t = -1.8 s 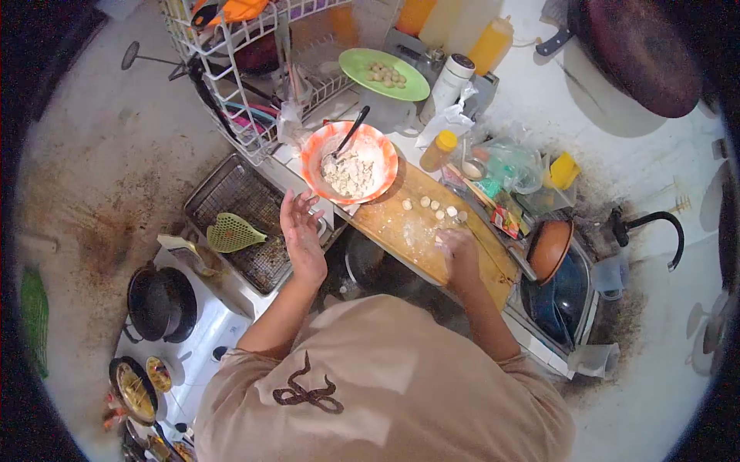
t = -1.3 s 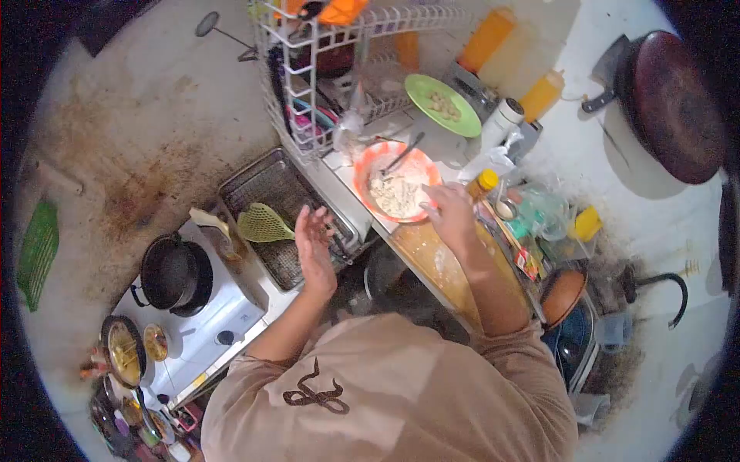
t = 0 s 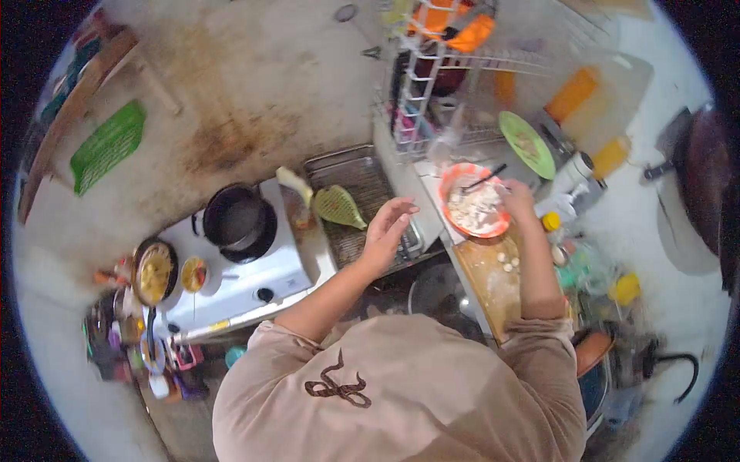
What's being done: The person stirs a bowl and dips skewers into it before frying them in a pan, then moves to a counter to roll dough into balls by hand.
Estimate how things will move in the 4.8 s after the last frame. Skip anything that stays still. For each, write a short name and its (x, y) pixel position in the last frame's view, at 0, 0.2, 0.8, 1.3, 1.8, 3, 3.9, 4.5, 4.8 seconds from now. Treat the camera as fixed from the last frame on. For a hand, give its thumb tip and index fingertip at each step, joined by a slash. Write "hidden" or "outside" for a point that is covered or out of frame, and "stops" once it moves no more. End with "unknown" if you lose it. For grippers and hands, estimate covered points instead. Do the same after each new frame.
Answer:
left hand: (409, 219)/(411, 200) (470, 211)/(467, 182) (460, 168)/(460, 160) (474, 193)/(479, 183) (488, 213)/(494, 192) (481, 159)/(498, 166) (502, 204)/(539, 219) (507, 241)/(520, 220) (495, 239)/(510, 228)
right hand: (496, 186)/(499, 186) (492, 188)/(490, 192) (485, 200)/(486, 198) (479, 199)/(477, 193) (492, 204)/(491, 203) (490, 212)/(492, 202) (493, 258)/(517, 224) (516, 309)/(536, 290) (501, 302)/(520, 280)

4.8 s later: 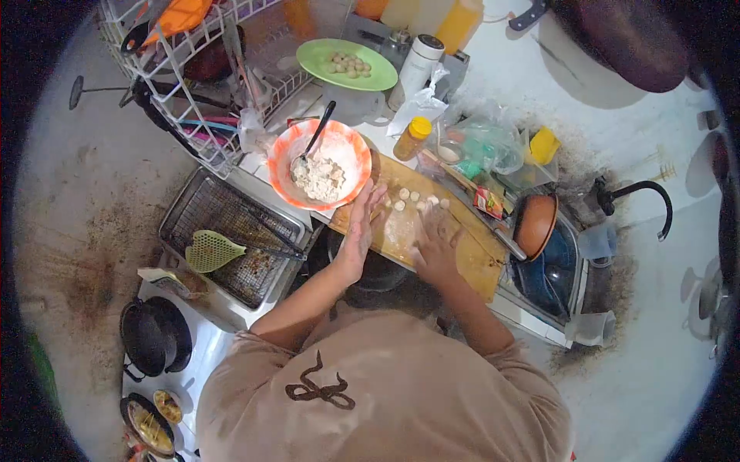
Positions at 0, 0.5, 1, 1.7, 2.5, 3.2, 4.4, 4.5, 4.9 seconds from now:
small white dough ball: hidden hidden hidden (433, 238) (408, 238) (467, 274) hidden hidden hidden
left hand: (356, 220)/(371, 180) (350, 220)/(369, 182) (346, 223)/(364, 183) (360, 223)/(371, 188) (376, 193)/(415, 195) (426, 252)/(464, 196) (352, 213)/(395, 197) (382, 218)/(424, 197) (410, 214)/(452, 198)
right hand: (415, 247)/(421, 214) (419, 245)/(422, 213) (422, 242)/(425, 210) (439, 245)/(442, 230) (439, 236)/(448, 203) (442, 263)/(458, 241) (394, 300)/(413, 230) (414, 247)/(441, 181) (402, 260)/(417, 190)

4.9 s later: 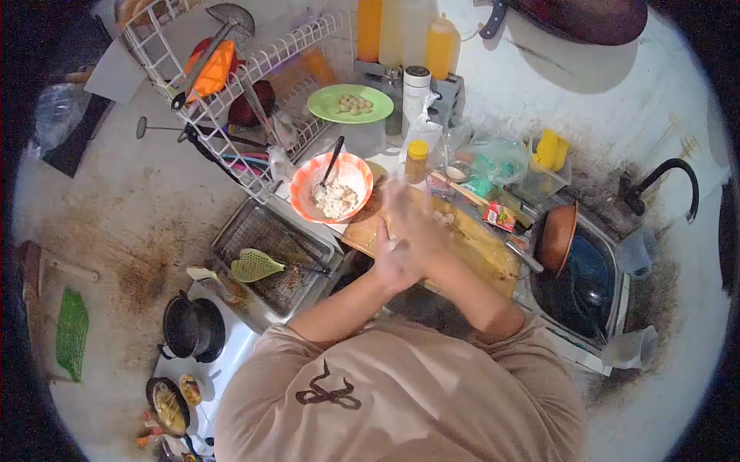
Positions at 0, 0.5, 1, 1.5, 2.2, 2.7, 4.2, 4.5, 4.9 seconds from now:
small white dough ball: hidden hidden (401, 241) (419, 257) (424, 222) stops
left hand: (381, 215)/(424, 201) (382, 210)/(417, 199) (376, 204)/(418, 202) (400, 214)/(444, 223) (297, 195)/(318, 176) (259, 202)/(275, 182) (334, 190)/(333, 174) (321, 177)/(320, 159) (308, 185)/(305, 168)
right hand: (375, 255)/(379, 192) (370, 243)/(362, 202) (424, 237)/(417, 224) (418, 259)/(416, 245) (441, 242)/(442, 230) (430, 224)/(431, 210) (338, 177)/(338, 176) (343, 200)/(348, 192) (341, 203)/(344, 204)

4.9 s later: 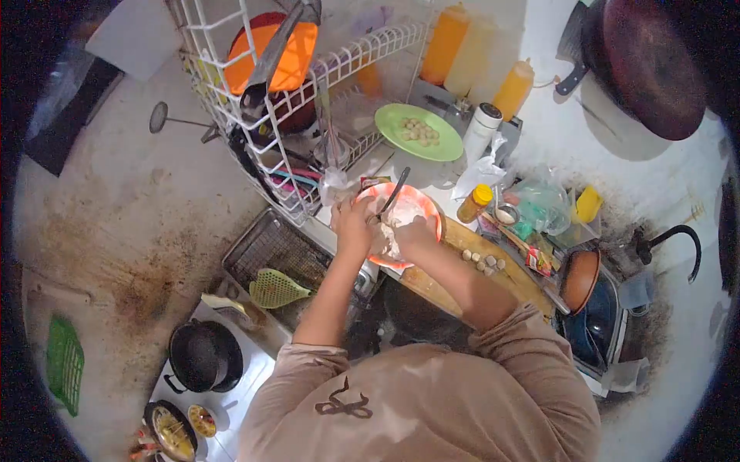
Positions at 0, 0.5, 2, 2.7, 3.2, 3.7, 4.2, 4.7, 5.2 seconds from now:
small white dough ball: hidden hidden hidden hidden hidden hidden (404, 208) (429, 204) (414, 213)
left hand: (370, 219)/(370, 200) (371, 222)/(369, 201) (376, 218)/(375, 199) (369, 217)/(373, 200) (371, 216)/(373, 201) (372, 215)/(373, 200) (404, 221)/(401, 197) (390, 210)/(393, 198) (390, 188)/(412, 188)
right hand: (402, 241)/(403, 242) (398, 224)/(394, 222) (383, 223)/(385, 210) (412, 221)/(408, 217) (399, 230)/(400, 199) (396, 219)/(393, 211) (403, 213)/(399, 208) (431, 198)/(429, 202) (417, 216)/(412, 216)

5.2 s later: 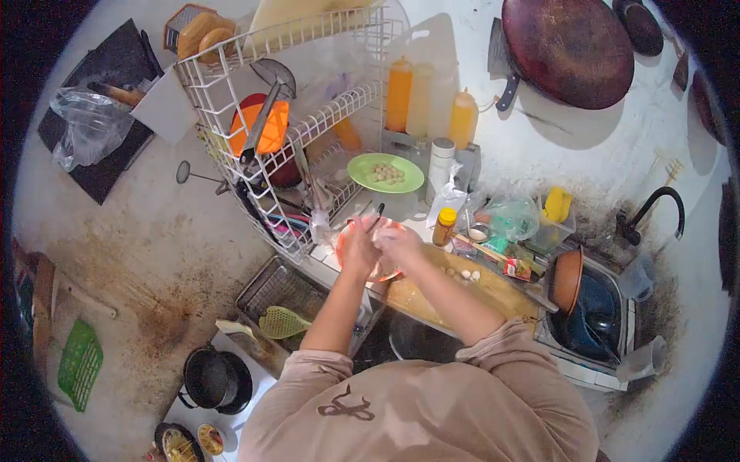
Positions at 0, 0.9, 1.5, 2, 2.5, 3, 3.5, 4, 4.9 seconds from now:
small white dough ball: (379, 236) (384, 250) (388, 260) hidden hidden hidden (438, 289) (460, 291) hidden
left hand: (356, 217)/(378, 218) (349, 237)/(381, 221) (358, 237)/(378, 254) (353, 233)/(360, 255) (402, 249)/(437, 241) (409, 257)/(445, 246) (416, 259)/(460, 252) (432, 258)/(465, 260) (397, 279)/(408, 265)
right hand: (382, 238)/(378, 239) (379, 284)/(377, 242) (400, 268)/(398, 249) (435, 269)/(430, 259) (399, 290)/(395, 247) (407, 317)/(407, 263) (449, 294)/(452, 262) (465, 298)/(462, 292) (456, 295)/(459, 266)

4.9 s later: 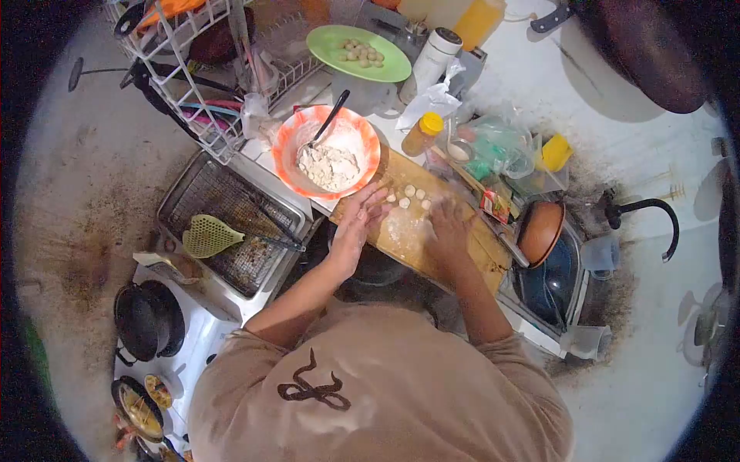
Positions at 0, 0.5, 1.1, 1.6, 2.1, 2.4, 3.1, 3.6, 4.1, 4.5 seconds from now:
small white dough ball: hidden hidden hidden (437, 240) (438, 242) (405, 247) hidden hidden (406, 231) (417, 236)
left hand: (362, 211)/(375, 185) (367, 209)/(382, 186) (365, 206)/(380, 183) (366, 211)/(382, 186) (379, 209)/(398, 195) (400, 201)/(434, 205) (387, 209)/(436, 189) (396, 204)/(447, 197) (383, 190)/(436, 190) (400, 191)/(444, 194)
right hand: (425, 227)/(437, 193) (416, 221)/(428, 189) (420, 236)/(430, 202) (462, 228)/(470, 205) (443, 249)/(440, 240) (409, 253)/(406, 239) (395, 269)/(398, 206) (393, 268)/(395, 213) (422, 244)/(425, 217) (420, 249)/(423, 233)

